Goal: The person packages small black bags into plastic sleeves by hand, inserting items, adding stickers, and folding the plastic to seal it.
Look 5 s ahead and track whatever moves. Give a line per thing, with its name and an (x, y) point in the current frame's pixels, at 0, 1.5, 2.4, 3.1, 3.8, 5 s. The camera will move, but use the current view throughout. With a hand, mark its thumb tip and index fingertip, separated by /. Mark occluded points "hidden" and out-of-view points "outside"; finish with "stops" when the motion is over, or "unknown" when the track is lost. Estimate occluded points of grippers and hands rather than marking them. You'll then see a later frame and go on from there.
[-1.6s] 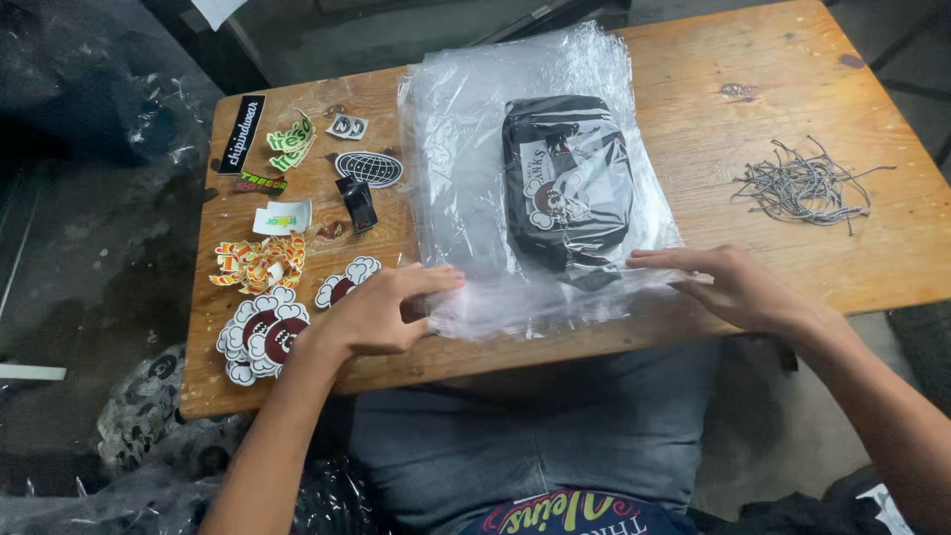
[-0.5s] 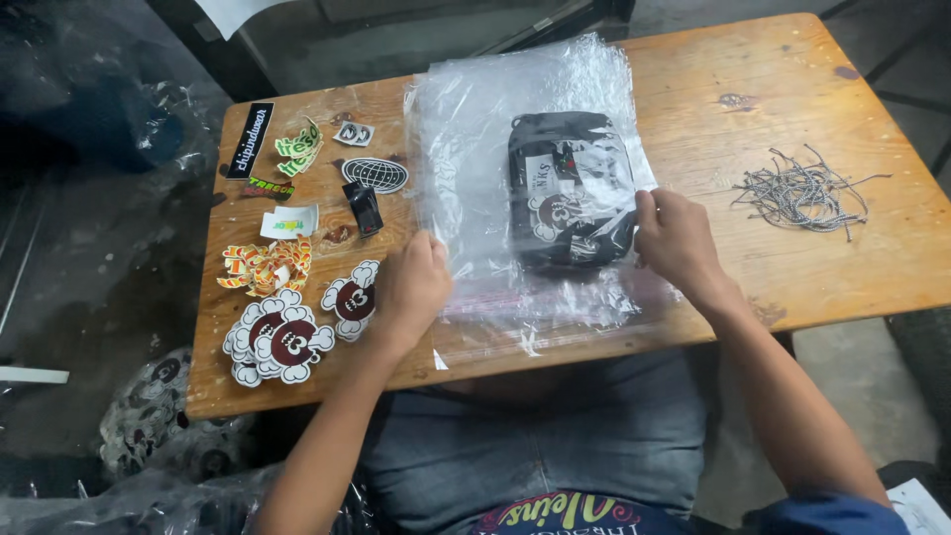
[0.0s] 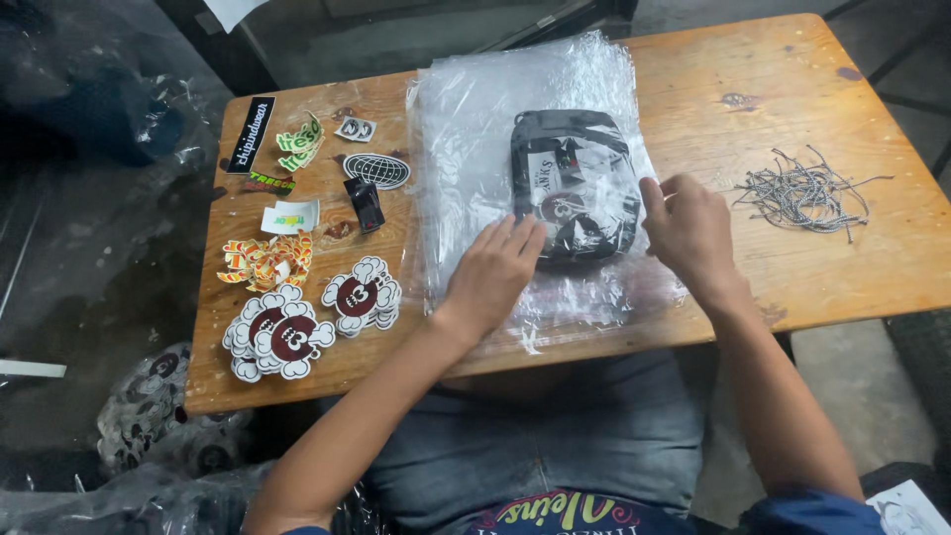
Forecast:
black pouch wrapped in clear plastic: (569, 187) outside outside hidden hidden hidden
black pouch with white Shanks label: hidden hidden hidden outside outside (721, 365)
left hand: (510, 264)/(543, 227) outside outside (585, 448)/(604, 432) (761, 501)/(771, 498) (621, 358)/(617, 317)
right hand: (641, 182)/(653, 196) outside outside (650, 436)/(644, 442) outside (808, 210)/(762, 215)

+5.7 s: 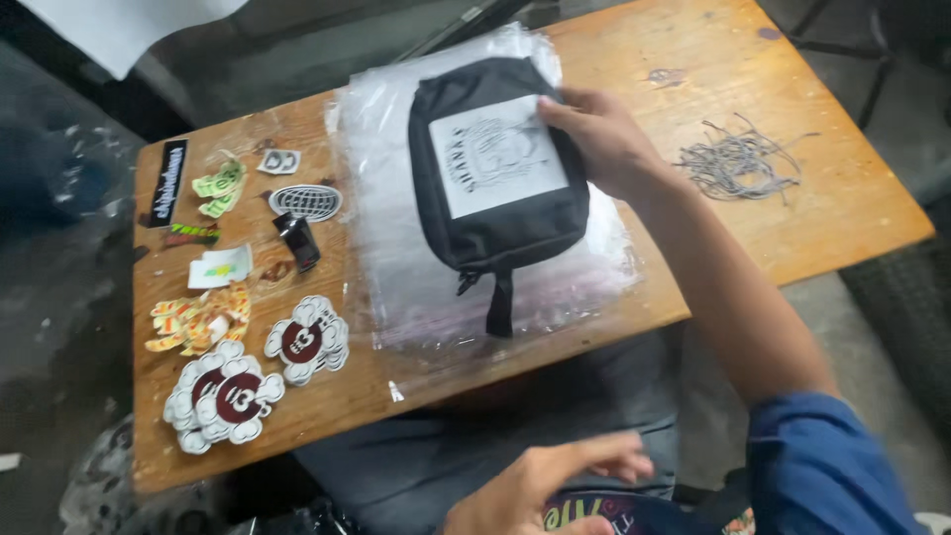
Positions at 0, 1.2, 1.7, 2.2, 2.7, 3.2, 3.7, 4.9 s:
black pouch with white Shanks label: (495, 163) (483, 199) stops
skull and crossbones tag: (303, 340) (303, 340) (303, 340) (300, 340) (304, 333) (296, 339) (355, 233) (441, 209)
thin grey string: hidden hidden hidden hidden hidden hidden (407, 141) (450, 186)
left hand: (608, 528)/(636, 439) (516, 399)/(536, 379) (442, 465)/(461, 438) (344, 465)/(361, 434) (300, 367)/(274, 348) (303, 367)/(257, 335) (339, 223)/(343, 228) (447, 193)/(444, 194)
right hand: (538, 103)/(523, 104) outside (288, 332)/(305, 299) (304, 336)/(344, 312) (312, 311)/(341, 311) (313, 319)/(328, 319) (407, 179)/(396, 138) (453, 188)/(452, 171)

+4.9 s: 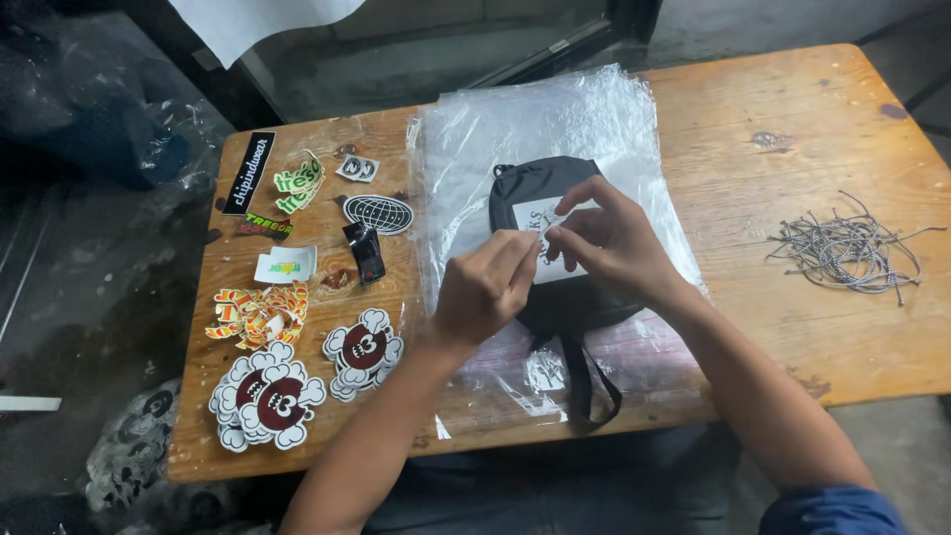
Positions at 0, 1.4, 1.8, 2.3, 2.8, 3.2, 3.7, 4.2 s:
skull and crossbones tag: (532, 256) (601, 296) (591, 296) (574, 287) (574, 278) (573, 277) (572, 277) (567, 285)
thin grey string: (545, 233) hidden hidden (566, 252) (562, 242) (561, 237) (550, 228) (546, 236)
left hand: (544, 242)/(540, 242) (549, 280)/(539, 297) (562, 279)/(569, 289) (526, 228)/(530, 256) (534, 242)/(539, 234) (532, 236)/(532, 219) (532, 238)/(533, 234) (537, 237)/(539, 236)
right hand: (549, 236)/(550, 218) (598, 272)/(588, 274) (574, 282)/(572, 257) (604, 236)/(578, 224) (581, 234)/(565, 205) (586, 213)/(574, 200) (574, 202)/(551, 205) (555, 222)/(549, 211)

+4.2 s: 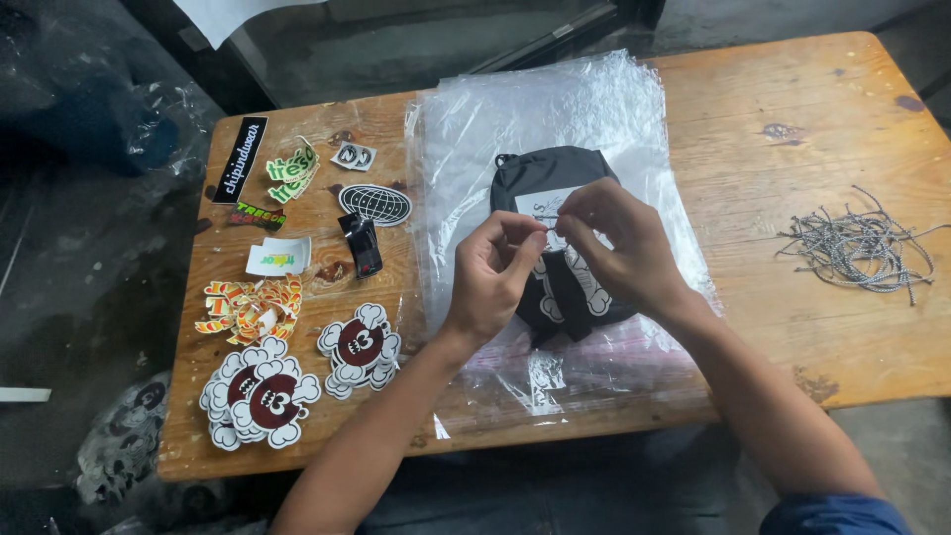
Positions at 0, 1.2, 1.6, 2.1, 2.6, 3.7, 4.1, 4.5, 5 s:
skull and crossbones tag: (574, 285) (573, 289) (580, 292) (571, 293) (558, 293) stops
left hand: (543, 236)/(546, 235) (544, 238)/(546, 240) (547, 237)/(554, 234) (545, 241)/(555, 241) (531, 231)/(539, 249) (543, 243)/(545, 253) (548, 244)/(543, 252) (534, 243)/(540, 257) (540, 236)/(547, 246)
right hand: (563, 220)/(557, 208) (548, 239)/(539, 225) (563, 244)/(551, 239) (564, 235)/(542, 242) (550, 252)/(547, 245) (556, 243)/(550, 242) (548, 246)/(549, 252) (548, 240)/(545, 236) (557, 241)/(547, 239)

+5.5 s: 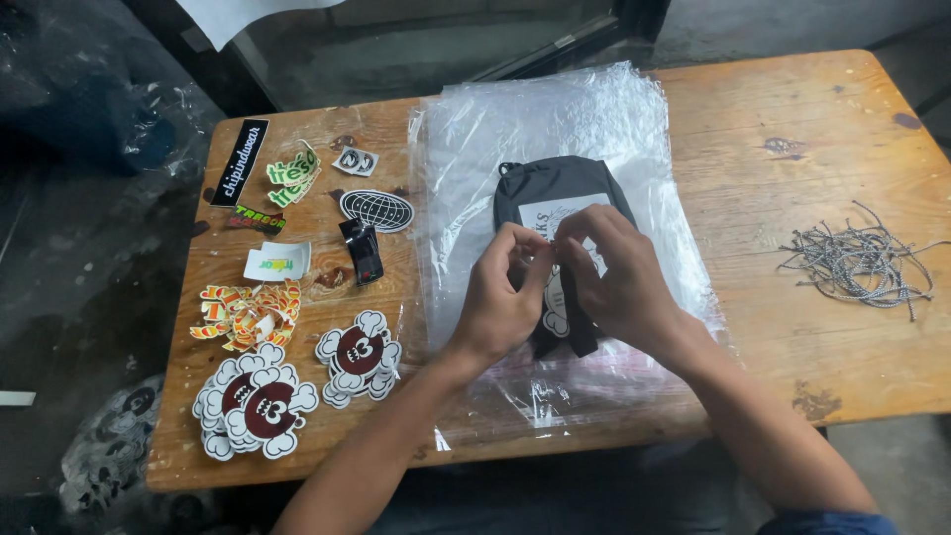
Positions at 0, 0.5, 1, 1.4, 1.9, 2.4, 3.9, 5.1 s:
black pouch with white Shanks label: (565, 239) (565, 239) (565, 239) (565, 239) (565, 239) (572, 248) (667, 274) outside
skull and crossbones tag: (560, 300) (568, 298) (575, 297) (556, 313) (550, 293) (556, 302) (751, 451) outside
thin grey string: (554, 250) (554, 249) (556, 256) (549, 284) (549, 327) (570, 348) (733, 506) outside
clear plastic sleeve: (556, 245) (556, 245) (556, 245) (556, 245) (556, 245) (556, 245) (556, 245) (581, 264)
left hand: (551, 250)/(547, 256) (545, 250)/(545, 251) (541, 251)/(542, 257) (544, 256)/(543, 260) (545, 277)/(547, 258) (577, 318)/(587, 294) (649, 306)/(612, 298) (569, 344)/(562, 342)
right hand: (567, 243)/(557, 243) (572, 237)/(559, 248) (572, 258)/(576, 237) (574, 279)/(583, 265) (602, 277)/(592, 262) (570, 388)/(579, 397) (743, 359)/(717, 327) outside/(814, 491)

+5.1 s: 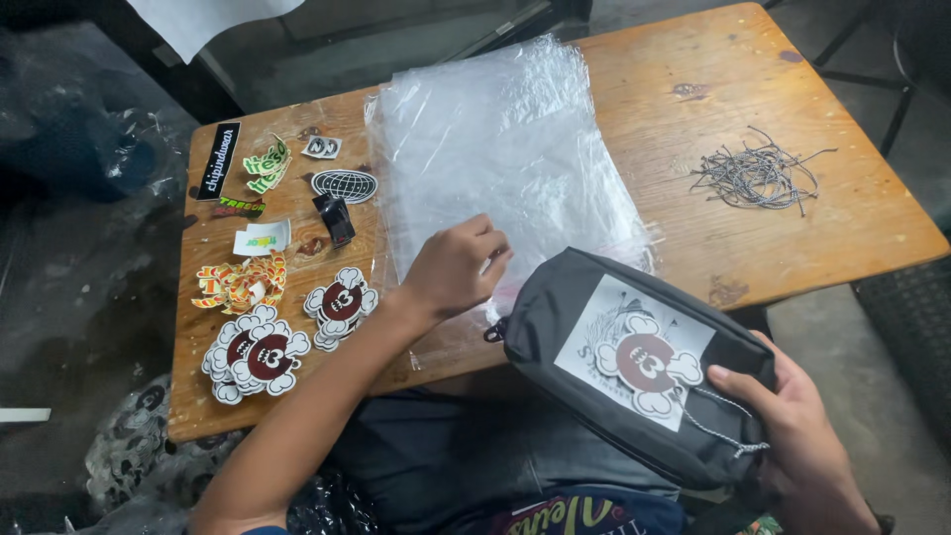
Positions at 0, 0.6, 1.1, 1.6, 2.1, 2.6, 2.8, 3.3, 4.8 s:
black pouch with white Shanks label: (639, 364) (594, 254) (528, 172) (526, 164) (522, 157) (510, 169) stops
skull and crossbones tag: (646, 363) (590, 251) (519, 158) (521, 150) (518, 144) (510, 167) stops
thin grey string: (728, 425) (619, 307) (528, 201) (525, 189) (522, 181) (505, 208) (505, 208) (505, 208) hidden
clear plastic sleeve: (505, 186) (494, 184) (497, 189) (499, 189) (496, 190) (494, 192) (504, 202) (502, 196) (486, 198)
left hand: (507, 256)/(502, 256) (536, 260)/(539, 273) (522, 271)/(535, 279) (449, 291)/(446, 279) (441, 288)/(440, 282) (426, 303)/(428, 295) (433, 318)/(430, 316) (437, 318)/(430, 318) (471, 341)/(465, 299)
right hand: (710, 372)/(708, 337) (645, 262)/(645, 252) (565, 188)/(582, 170) (573, 204)/(586, 206) (575, 189)/(586, 201) (584, 255)/(611, 239) (582, 329)/(596, 282) (573, 328)/(581, 280) (503, 213)/(477, 210)

